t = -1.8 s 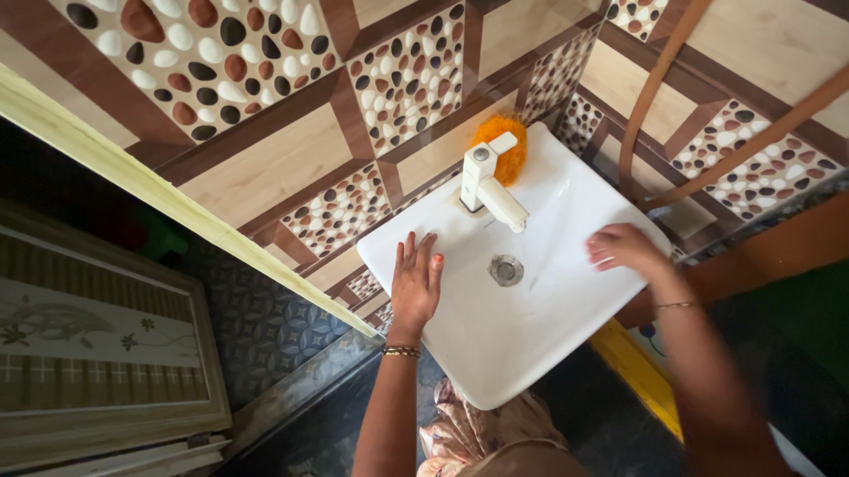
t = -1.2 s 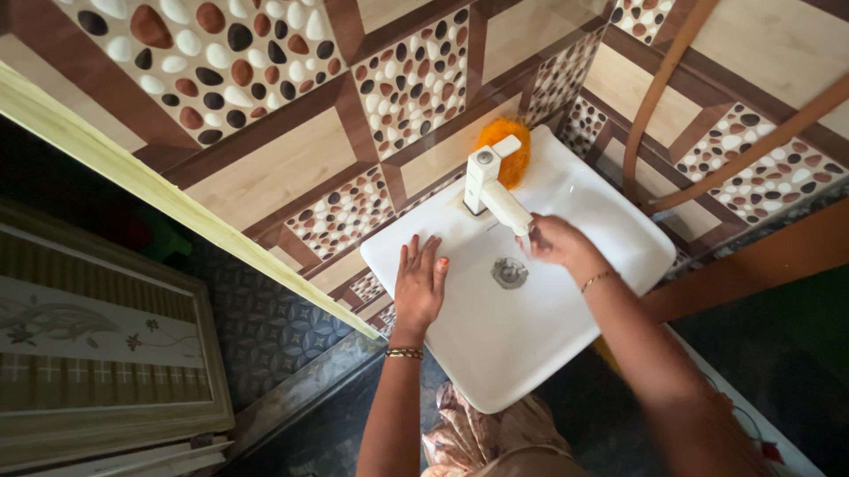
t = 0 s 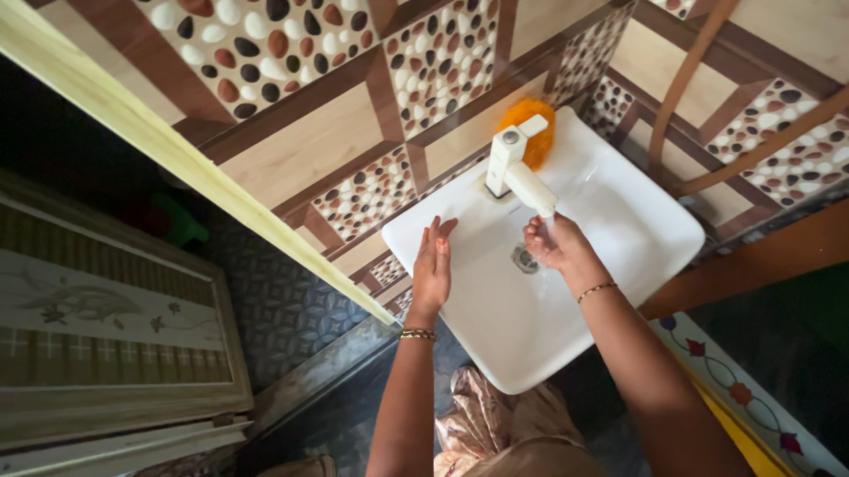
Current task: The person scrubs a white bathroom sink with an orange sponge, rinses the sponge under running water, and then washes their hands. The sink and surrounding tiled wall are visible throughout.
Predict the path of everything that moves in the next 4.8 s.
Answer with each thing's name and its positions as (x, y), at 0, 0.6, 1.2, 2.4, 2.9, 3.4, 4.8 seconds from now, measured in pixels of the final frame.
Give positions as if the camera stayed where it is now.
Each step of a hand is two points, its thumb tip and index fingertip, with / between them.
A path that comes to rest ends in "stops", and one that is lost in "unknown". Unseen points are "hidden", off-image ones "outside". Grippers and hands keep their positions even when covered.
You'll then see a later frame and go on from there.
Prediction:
left hand: (443, 236)/(442, 216) (427, 237)/(448, 224) (425, 239)/(446, 229) (434, 341)/(433, 300) (452, 363)/(448, 321) (452, 363)/(450, 320) (498, 328)/(489, 293)
right hand: (539, 216)/(540, 223) (525, 245)/(517, 254) (470, 272)/(459, 280) (502, 330)/(490, 338) (545, 236)/(544, 239) (508, 329)/(504, 342) (632, 274)/(627, 274)

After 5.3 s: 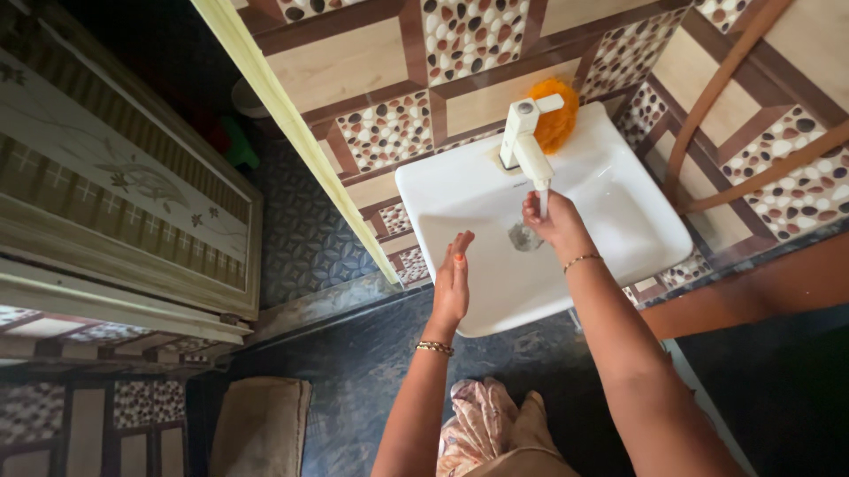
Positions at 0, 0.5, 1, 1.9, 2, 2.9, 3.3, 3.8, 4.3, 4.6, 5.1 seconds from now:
right hand: (536, 193)/(533, 197) (496, 298)/(487, 302) (482, 329)/(483, 313) (532, 188)/(533, 197) (534, 188)/(533, 195) (533, 242)/(534, 245) (539, 193)/(539, 201) (552, 285)/(549, 293) (555, 223)/(547, 230) (538, 192)/(537, 199) (485, 293)/(480, 303)

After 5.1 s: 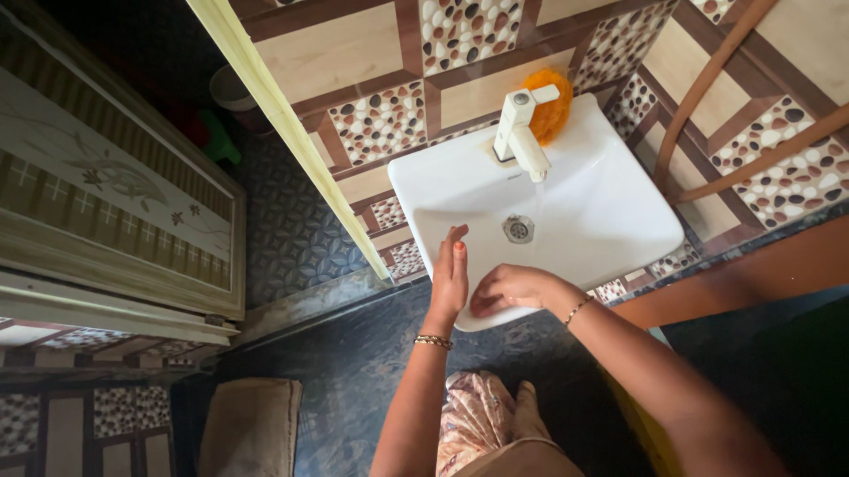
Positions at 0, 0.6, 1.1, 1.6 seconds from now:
left hand: (459, 242)/(463, 227) (463, 243)/(463, 229) (467, 246)/(472, 237) (472, 245)/(481, 245)
right hand: (482, 288)/(477, 299) (525, 205)/(524, 211) (531, 207)/(528, 216) (637, 235)/(637, 243)

